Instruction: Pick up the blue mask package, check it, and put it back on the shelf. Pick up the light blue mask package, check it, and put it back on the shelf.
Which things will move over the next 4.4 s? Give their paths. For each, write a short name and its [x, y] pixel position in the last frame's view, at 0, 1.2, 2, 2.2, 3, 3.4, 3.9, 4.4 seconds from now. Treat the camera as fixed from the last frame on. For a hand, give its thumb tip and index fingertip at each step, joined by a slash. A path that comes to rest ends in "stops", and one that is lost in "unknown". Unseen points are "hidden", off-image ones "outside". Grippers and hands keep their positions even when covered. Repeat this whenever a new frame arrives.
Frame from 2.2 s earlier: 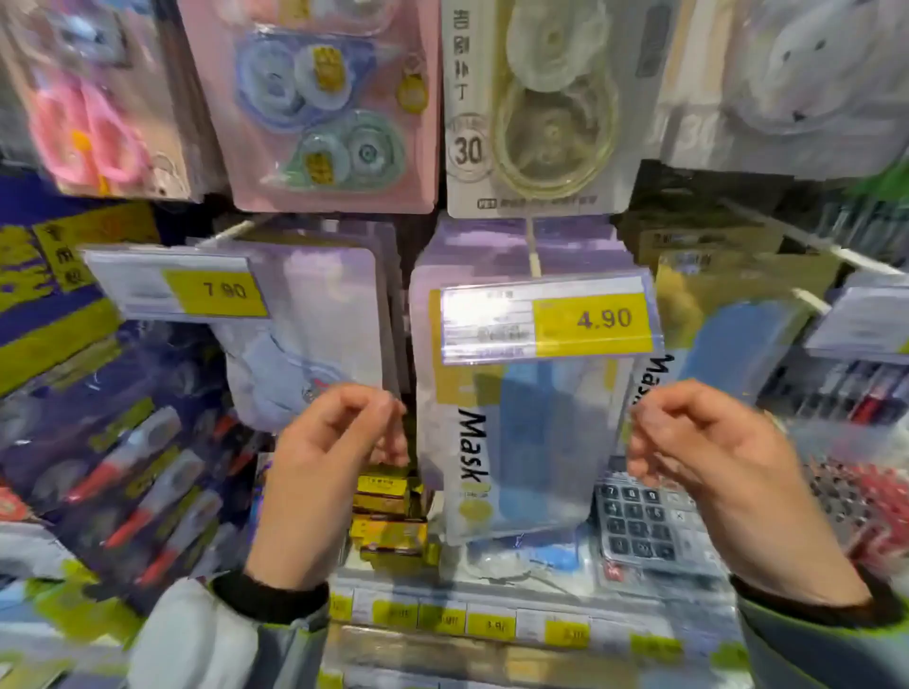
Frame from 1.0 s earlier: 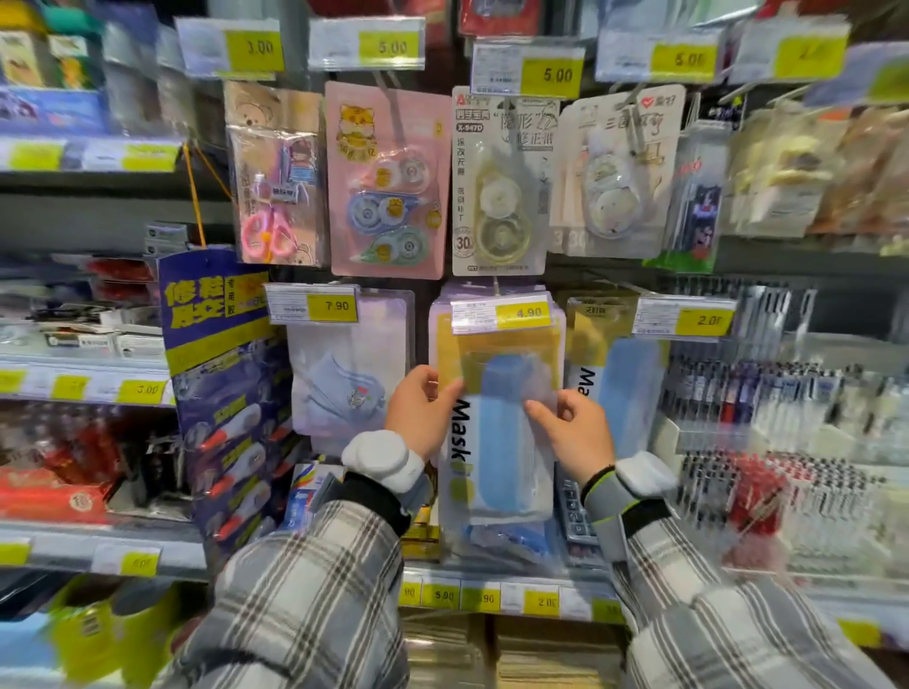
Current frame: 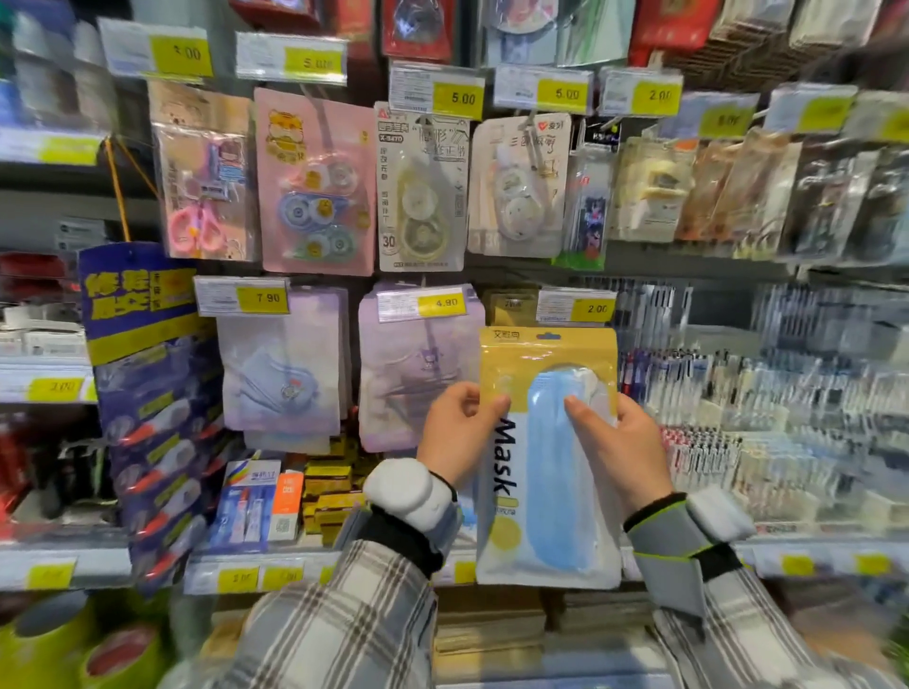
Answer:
yellow package of blue masks: [548, 455] [565, 418] [539, 392] [534, 385] [533, 368] stops
left hand: [507, 393]/[500, 399] [558, 270]/[550, 302] [540, 321]/[535, 333] [534, 340]/[534, 344] [455, 359]/[458, 359] [303, 366]/[310, 369] [236, 366]/[221, 349] [239, 356]/[232, 333]
right hand: [568, 395]/[569, 390] [579, 368]/[582, 363] [554, 345]/[563, 348] [553, 343]/[558, 360] [532, 374]/[533, 376] [355, 384]/[357, 387] [285, 374]/[329, 344] [278, 379]/[333, 350]

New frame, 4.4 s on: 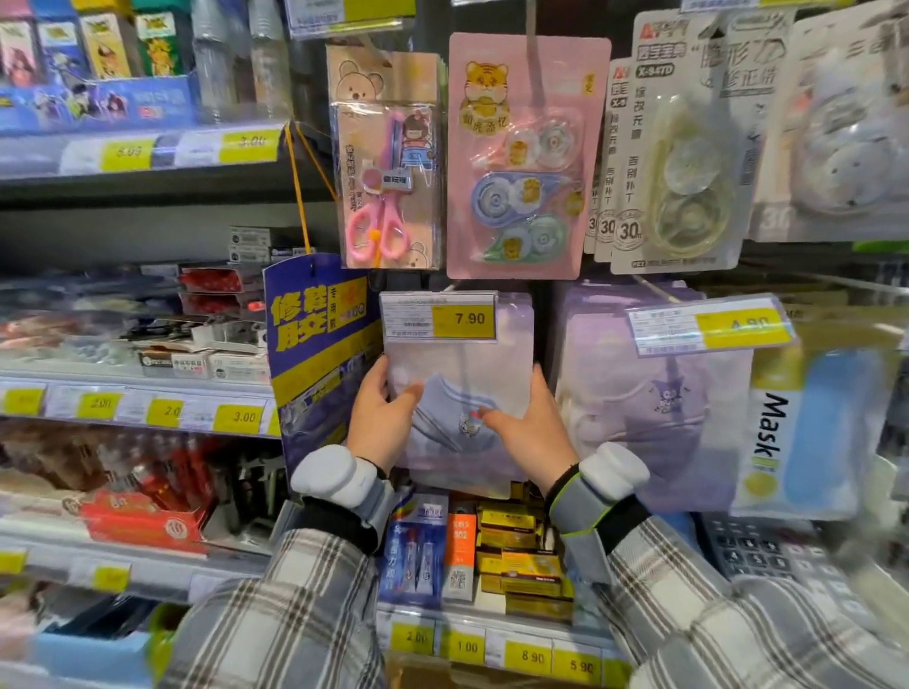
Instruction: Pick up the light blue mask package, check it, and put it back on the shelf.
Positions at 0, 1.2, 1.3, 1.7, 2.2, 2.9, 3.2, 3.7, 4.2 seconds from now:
lilac package with light blue mask: [460, 391] [507, 481] [530, 482] [653, 491] [730, 494] [697, 455] [691, 453] [651, 427] [649, 418]
left hand: [422, 381]/[411, 351] [436, 444]/[420, 422] [462, 446]/[449, 429] [576, 448]/[561, 427] [646, 329]/[647, 355] [645, 285]/[651, 309] [642, 291]/[660, 322] [645, 312]/[660, 334] [641, 341]/[646, 362]
right hand: [465, 409]/[515, 367] [567, 446]/[577, 404] [591, 441]/[595, 413] [715, 432]/[710, 417] [792, 441]/[781, 421] [748, 404]/[742, 395] [744, 408]/[737, 392] [700, 377]/[695, 384] [697, 372]/[700, 382]

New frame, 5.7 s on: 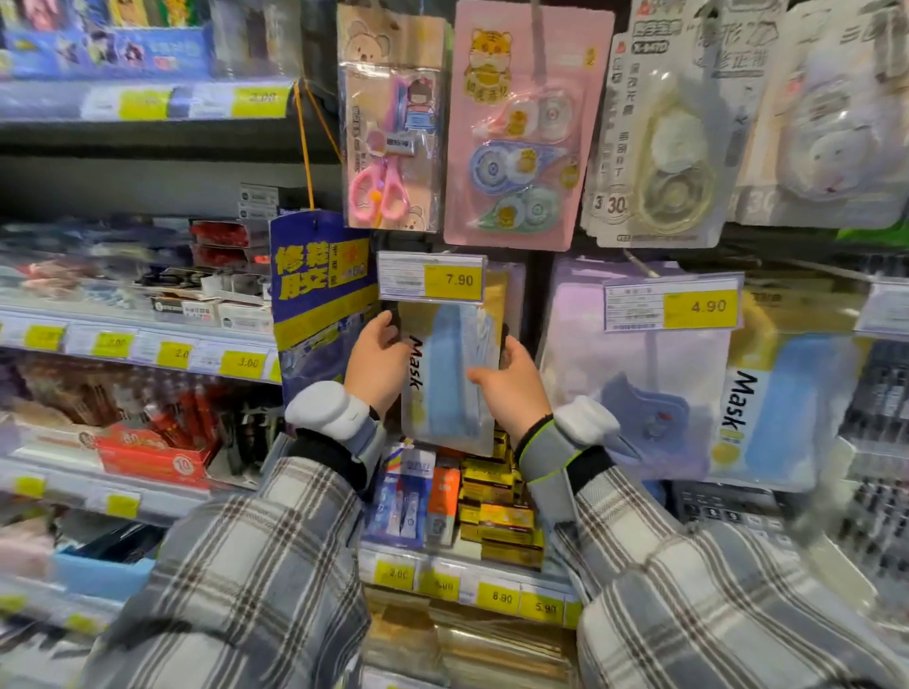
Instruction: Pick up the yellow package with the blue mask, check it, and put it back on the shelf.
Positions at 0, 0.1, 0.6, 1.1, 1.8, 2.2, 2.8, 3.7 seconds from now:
yellow package of blue masks: [449, 367] [444, 362] [439, 368] [431, 393] [490, 483] [645, 517] [891, 524] outside
left hand: [407, 340]/[387, 310] [409, 336]/[390, 300] [409, 344]/[411, 311] [398, 351]/[395, 320] [451, 373]/[440, 361] [577, 402]/[568, 389] [784, 403]/[771, 395] [895, 308]/[908, 341]
right hand: [465, 374]/[481, 343] [452, 366]/[492, 332] [445, 364]/[485, 332] [468, 375]/[483, 343] [517, 376]/[520, 377] [647, 397]/[642, 394] [874, 407]/[862, 399] outside

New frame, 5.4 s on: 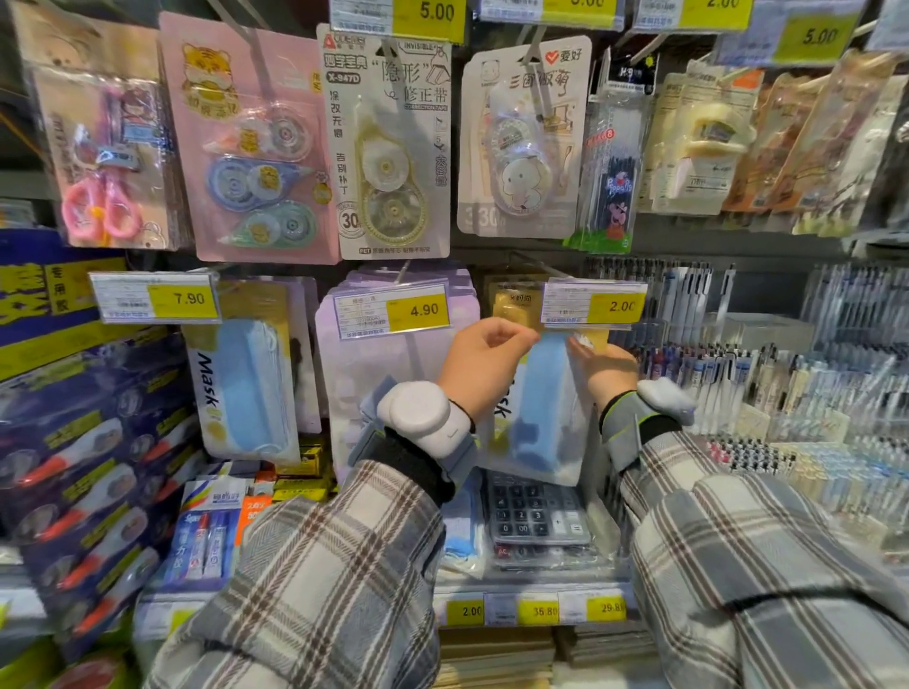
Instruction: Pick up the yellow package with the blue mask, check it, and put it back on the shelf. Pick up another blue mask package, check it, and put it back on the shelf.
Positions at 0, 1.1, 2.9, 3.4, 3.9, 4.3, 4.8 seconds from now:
yellow package of blue masks: [241, 376] [241, 376] [225, 395] [212, 408] [192, 414] [186, 399] [200, 426]
left hand: [535, 327]/[539, 336] [340, 364]/[345, 368] [201, 330]/[179, 322] [171, 348]/[164, 304] [154, 357]/[132, 321] [115, 360]/[85, 325] [140, 374]/[111, 353]
right hand: [593, 339]/[572, 343] [362, 383]/[354, 387] [269, 324]/[293, 335] [276, 339]/[288, 340] [238, 352]/[259, 335] [231, 361]/[283, 323] [237, 371]/[234, 372]

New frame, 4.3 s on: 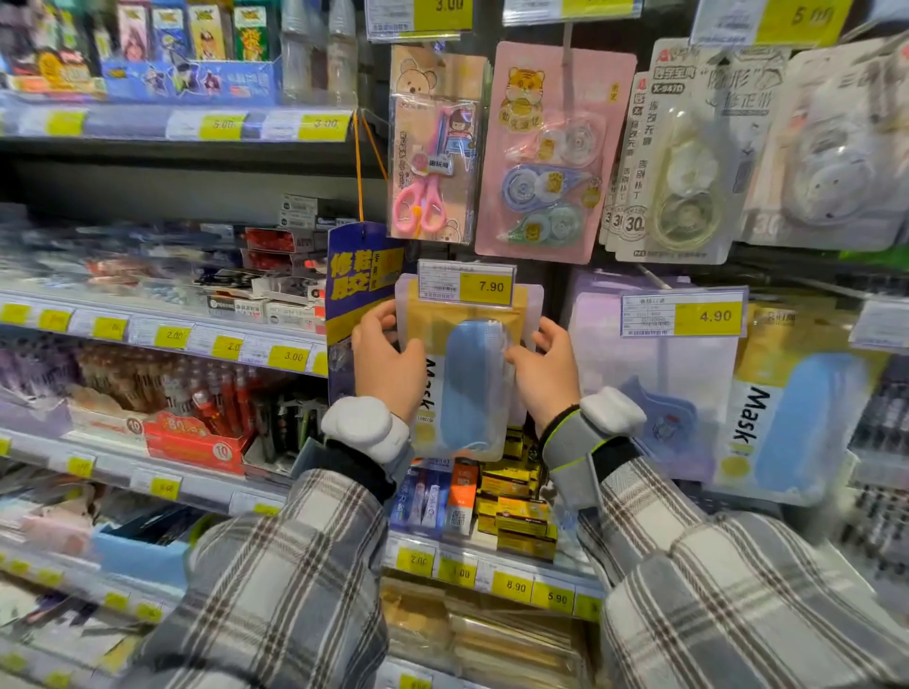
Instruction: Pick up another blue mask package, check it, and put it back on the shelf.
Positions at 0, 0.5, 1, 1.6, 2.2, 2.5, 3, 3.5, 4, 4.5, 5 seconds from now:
yellow package of blue masks: [463, 372] [465, 397] [466, 411] [610, 472] [881, 477] outside outside outside [891, 479] [839, 439] [809, 413]
left hand: [420, 333]/[398, 302] [429, 347]/[401, 326] [439, 353]/[423, 349] [571, 410]/[558, 404] [833, 401]/[803, 389] [893, 343]/[816, 347] [902, 312]/[907, 342] outside/[893, 319] [884, 334]/[885, 353] [840, 351]/[849, 359] [760, 381]/[763, 383]
right hand: [504, 345]/[537, 316] [499, 354]/[495, 354] [502, 350]/[501, 359] [634, 394]/[627, 387] [900, 395]/[892, 397] outside outside outside [893, 396]/[904, 404] [843, 372]/[877, 398] [892, 399]/[903, 393]

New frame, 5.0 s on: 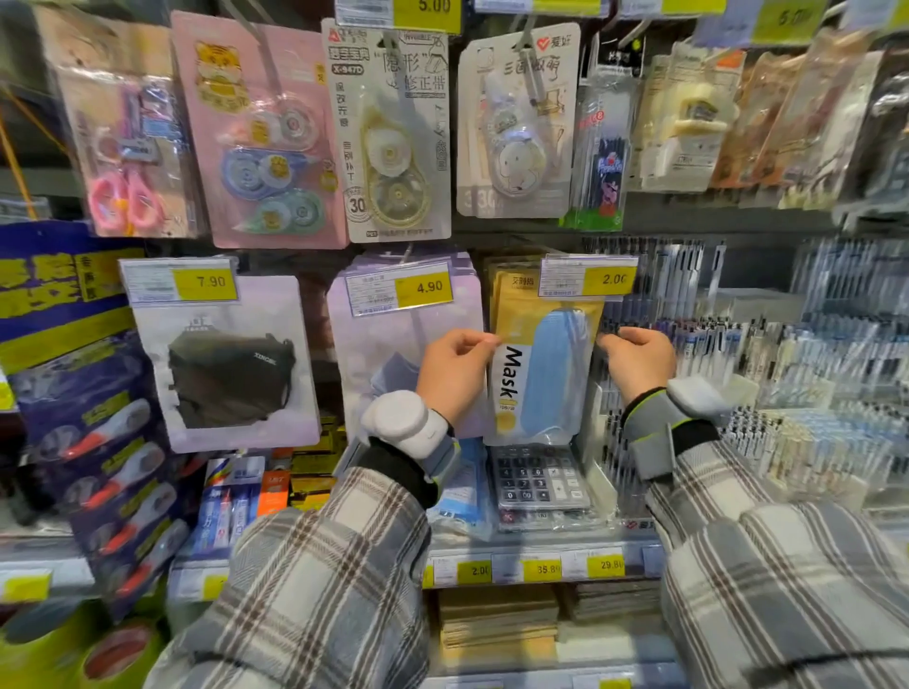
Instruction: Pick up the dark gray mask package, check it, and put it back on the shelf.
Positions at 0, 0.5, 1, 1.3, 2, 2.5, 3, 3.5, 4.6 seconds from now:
lilac package with dark gray mask: [227, 365] [227, 365] [239, 360] [244, 358] [228, 375] [252, 401] [348, 423] [435, 419] [425, 383]
left hand: [493, 337]/[500, 338] [360, 355]/[367, 358] [187, 353]/[154, 330] [189, 361]/[140, 321] [166, 366]/[156, 326] [177, 379]/[164, 356] [279, 395]/[266, 371] [354, 324]/[354, 328] [348, 259]/[361, 275]
right hand: [599, 335]/[611, 329] [380, 380]/[379, 382] [228, 365]/[293, 331] [248, 361]/[325, 322] [231, 367]/[295, 333] [277, 363]/[312, 337] [364, 364]/[379, 353] [458, 361]/[466, 349] [449, 324]/[461, 315]

